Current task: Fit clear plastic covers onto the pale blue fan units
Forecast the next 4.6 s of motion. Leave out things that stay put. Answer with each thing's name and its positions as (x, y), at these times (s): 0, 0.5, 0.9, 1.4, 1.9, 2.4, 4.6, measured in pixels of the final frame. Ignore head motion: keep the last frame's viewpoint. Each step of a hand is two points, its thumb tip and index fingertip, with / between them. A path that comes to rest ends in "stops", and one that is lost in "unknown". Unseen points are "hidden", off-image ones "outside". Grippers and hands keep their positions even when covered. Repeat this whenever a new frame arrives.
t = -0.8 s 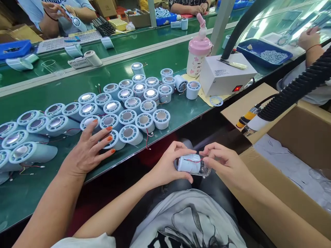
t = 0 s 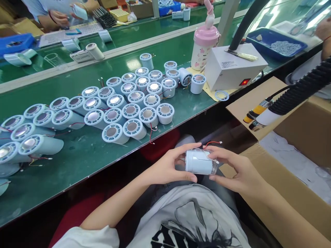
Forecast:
pale blue fan unit: (198, 163) (200, 168) (202, 168) (204, 167) (201, 163) (203, 168) (157, 54)
pale blue fan unit: (165, 113) (165, 113) (165, 113) (165, 113) (165, 113) (165, 113) (175, 105)
clear plastic cover: (209, 164) (209, 169) (211, 169) (213, 168) (210, 164) (210, 168) (158, 57)
left hand: (200, 183)/(203, 145) (198, 189)/(205, 149) (199, 189)/(207, 151) (198, 190)/(207, 152) (201, 181)/(202, 150) (199, 191)/(206, 150) (187, 106)/(176, 102)
right hand: (211, 175)/(208, 158) (213, 178)/(209, 157) (214, 171)/(209, 156) (214, 154)/(207, 170) (213, 156)/(205, 158) (216, 176)/(208, 152) (289, 144)/(256, 147)

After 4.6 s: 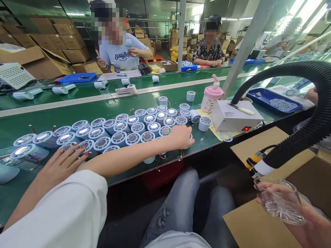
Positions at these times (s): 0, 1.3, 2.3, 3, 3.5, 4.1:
pale blue fan unit: (187, 138) (205, 189) (207, 197) (206, 198) (206, 199) (203, 193)
clear plastic cover: (281, 202) (219, 191) (214, 198) (214, 200) (214, 200) (209, 195)
left hand: (197, 141)/(188, 136) (208, 213)/(211, 182) (204, 226)/(214, 183) (201, 224)/(213, 185) (200, 226)/(214, 188) (203, 212)/(207, 181)
right hand: (297, 200)/(265, 197) (217, 189)/(221, 205) (220, 214)/(217, 192) (221, 194)/(216, 193) (219, 185)/(212, 203) (215, 214)/(211, 194)

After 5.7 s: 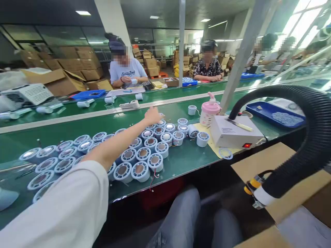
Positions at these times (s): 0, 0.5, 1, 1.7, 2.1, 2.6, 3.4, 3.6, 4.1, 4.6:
pale blue fan unit: (160, 117) (166, 123) stops
pale blue fan unit: (156, 163) (162, 151) (183, 189) (194, 219) (196, 228) (196, 229) (198, 236) (198, 236) (199, 237) (197, 233)
clear plastic cover: (161, 119) (166, 124) stops
clear plastic cover: hidden hidden outside (213, 232) (209, 235) (209, 236) (209, 241) (209, 242) (209, 244) (206, 239)
left hand: (168, 120)/(164, 117) (153, 169)/(162, 168) (183, 170)/(191, 184) outside/(206, 213) outside/(209, 214) outside/(207, 207) outside/(208, 217) outside/(207, 217) outside/(207, 223) outside/(204, 212)

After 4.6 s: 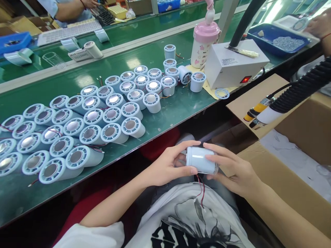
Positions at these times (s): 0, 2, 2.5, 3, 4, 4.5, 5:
pale blue fan unit: (201, 160) (174, 45) stops
pale blue fan unit: (133, 127) (128, 128) (167, 131) (192, 161) (201, 158) (202, 161) (202, 162)
clear plastic cover: (209, 161) (174, 48) stops
clear plastic cover: hidden hidden (283, 141) (209, 148) (212, 160) (211, 162) (211, 162)
left hand: (200, 176)/(202, 145) (143, 131)/(127, 129) (167, 133)/(169, 124) (202, 156)/(200, 156) (201, 179)/(205, 141) (198, 183)/(208, 144) (198, 184)/(208, 147)

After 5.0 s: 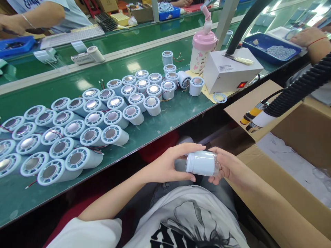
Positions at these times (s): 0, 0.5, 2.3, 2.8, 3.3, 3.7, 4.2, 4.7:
pale blue fan unit: (200, 163) (201, 165) hidden (152, 53) stops
pale blue fan unit: (133, 114) (133, 114) (133, 114) (127, 114) (162, 137) (184, 167) (189, 155) (194, 158)
clear plastic cover: (209, 164) (210, 166) hidden (152, 57) stops
clear plastic cover: hidden hidden hidden hidden hidden (202, 150) (203, 159) (205, 160)
right hand: (213, 153)/(207, 159) (210, 148)/(206, 176) unknown

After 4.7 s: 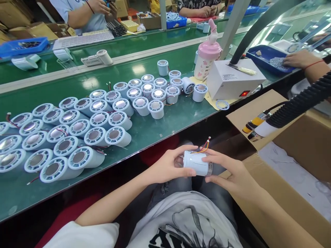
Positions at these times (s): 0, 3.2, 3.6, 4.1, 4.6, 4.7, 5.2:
pale blue fan unit: (117, 136) (150, 161) (168, 180) (180, 167) (183, 167) (185, 168) (186, 174)
clear plastic cover: hidden (194, 178) (185, 157) (191, 167) (193, 168) (195, 169) (195, 175)
left hand: (197, 176)/(199, 149) (151, 162)/(143, 155) (173, 167)/(178, 169) (185, 187)/(185, 157) (183, 182)/(185, 152) (183, 190)/(186, 153) (183, 198)/(190, 158)
right hand: (207, 176)/(202, 161) (195, 184)/(185, 173) (185, 167)/(173, 157) (189, 162)/(193, 172) (195, 178)/(189, 165) (196, 181)/(191, 165) (197, 185)/(193, 164)

